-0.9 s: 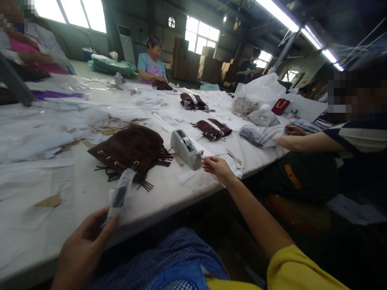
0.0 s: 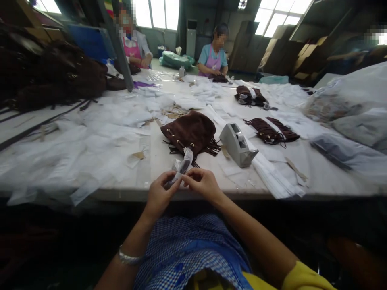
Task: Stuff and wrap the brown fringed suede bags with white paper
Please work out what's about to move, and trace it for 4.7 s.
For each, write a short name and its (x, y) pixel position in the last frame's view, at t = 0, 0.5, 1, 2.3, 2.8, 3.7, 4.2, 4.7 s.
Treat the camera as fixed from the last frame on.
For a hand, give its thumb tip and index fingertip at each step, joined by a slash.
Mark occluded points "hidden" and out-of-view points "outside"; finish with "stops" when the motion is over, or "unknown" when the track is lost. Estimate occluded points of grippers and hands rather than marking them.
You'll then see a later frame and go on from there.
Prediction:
brown fringed suede bag: (191, 133) (191, 133) (191, 133) (189, 135) (189, 101) (200, 143) (209, 143) (209, 143)
large strap coil wrapped in white paper: (183, 166) (185, 168) (180, 167) (167, 175) (121, 66) (180, 122) stops
left hand: (181, 179)/(178, 175) (178, 181)/(179, 175) (178, 180)/(176, 175) (162, 166)/(161, 158) (52, 37)/(75, 34) (162, 175)/(162, 180) (153, 193)/(156, 188) (59, 142)/(67, 141)
right hand: (181, 177)/(184, 181) (184, 179)/(184, 176) (183, 176)/(182, 171) (207, 134)/(197, 123) (201, 78)/(199, 81) (198, 118)/(197, 115) (171, 175)/(166, 176) (147, 173)/(143, 175)

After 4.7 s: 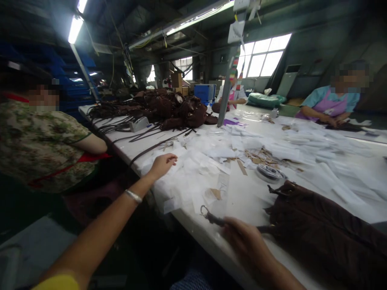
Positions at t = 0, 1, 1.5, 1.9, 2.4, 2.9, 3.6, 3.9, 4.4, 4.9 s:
narrow white paper sleeve: hidden (164, 135) (212, 280) (213, 288) (203, 242) (203, 239) (199, 237) (202, 231) (206, 232) (203, 234)
left hand: (177, 161)/(179, 161) (168, 138)/(167, 136) (221, 219)/(214, 206) (223, 231)/(220, 222) (197, 218)/(188, 201) (193, 242)/(191, 232) (200, 229)/(197, 228) (202, 226)/(199, 224) (208, 227)/(206, 226) (217, 234)/(211, 228)
right hand: (227, 227)/(220, 223) (234, 215)/(227, 203) (235, 230)/(227, 217) (224, 237)/(217, 219) (227, 255)/(218, 250) (222, 245)/(214, 241) (225, 246)/(220, 239) (222, 248)/(220, 242) (222, 243)/(221, 239) (224, 248)/(222, 232)

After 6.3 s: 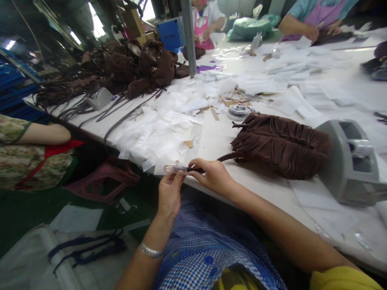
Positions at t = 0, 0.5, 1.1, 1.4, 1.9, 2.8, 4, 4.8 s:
narrow white paper sleeve: (172, 169) (172, 162) (191, 159) (191, 158) (192, 160) (198, 161) (167, 165) (199, 196)
left hand: (183, 170)/(179, 164) (188, 167)/(185, 164) (208, 161)/(207, 160) (214, 162)/(213, 161) (190, 162)/(187, 158) (211, 164)/(208, 157) (159, 167)/(158, 158) (194, 191)/(196, 184)
right hand: (190, 173)/(189, 167) (195, 169)/(189, 157) (215, 160)/(202, 145) (212, 157)/(206, 149) (221, 167)/(214, 158) (229, 166)/(220, 157) (173, 172)/(170, 168) (212, 207)/(205, 204)

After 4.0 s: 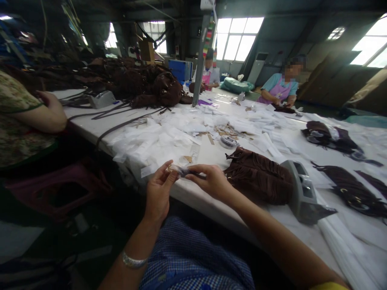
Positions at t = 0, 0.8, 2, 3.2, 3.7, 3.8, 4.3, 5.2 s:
narrow white paper sleeve: (181, 171) (202, 204) (224, 219) (220, 188) (231, 165) (231, 165) (230, 167) (225, 164)
left hand: (176, 171)/(173, 164) (199, 198)/(198, 193) (226, 210)/(224, 214) (225, 195)/(222, 196) (231, 172)/(229, 167) (231, 170)/(228, 166) (234, 167)/(233, 166) (227, 170)/(226, 167)
right hand: (187, 177)/(183, 174) (212, 215)/(206, 212) (226, 229)/(227, 211) (230, 192)/(223, 191) (235, 167)/(231, 166) (235, 168)/(233, 163) (233, 171)/(236, 167) (225, 173)/(230, 166)

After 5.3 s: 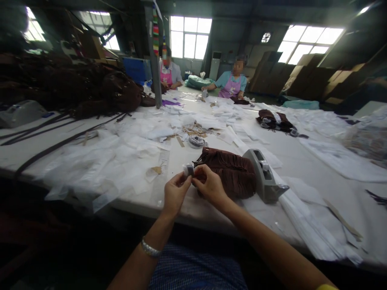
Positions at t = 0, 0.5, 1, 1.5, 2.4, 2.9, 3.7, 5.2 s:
narrow white paper sleeve: (189, 170) (168, 169) (170, 168) (171, 170) (181, 167) (186, 167) (195, 165) (193, 166)
small cardboard strip: hidden (177, 140) (177, 142) (177, 136) (188, 165) (189, 166) (188, 163) (189, 167)
left hand: (193, 177)/(191, 172) (169, 176)/(170, 177) (169, 173)/(173, 172) (171, 173)/(173, 168) (181, 171)/(182, 165) (186, 171)/(182, 160) (195, 170)/(179, 155) (193, 170)/(189, 167)
right hand: (192, 180)/(195, 174) (179, 144)/(180, 146) (181, 145)/(185, 143) (181, 142)/(180, 141) (191, 165)/(188, 166) (189, 170)/(186, 166) (198, 170)/(192, 165) (194, 170)/(195, 166)

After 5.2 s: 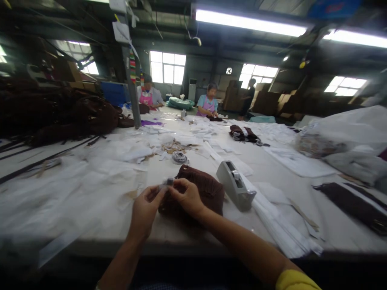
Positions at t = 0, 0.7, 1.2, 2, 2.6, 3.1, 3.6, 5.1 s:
narrow white paper sleeve: (169, 184) (169, 184) (172, 182) (173, 182) (175, 182) (176, 183) (177, 185) (176, 189)
small cardboard strip: (164, 186) (166, 185) (169, 184) (170, 183) (173, 181) (174, 182) (175, 184) (174, 189)
right hand: (169, 188)/(171, 184) (169, 188)/(171, 185) (170, 187)/(173, 188) (174, 186)/(173, 181) (200, 186)/(198, 179) (248, 184)/(247, 188) (257, 197)/(255, 200) (180, 195)/(178, 198)

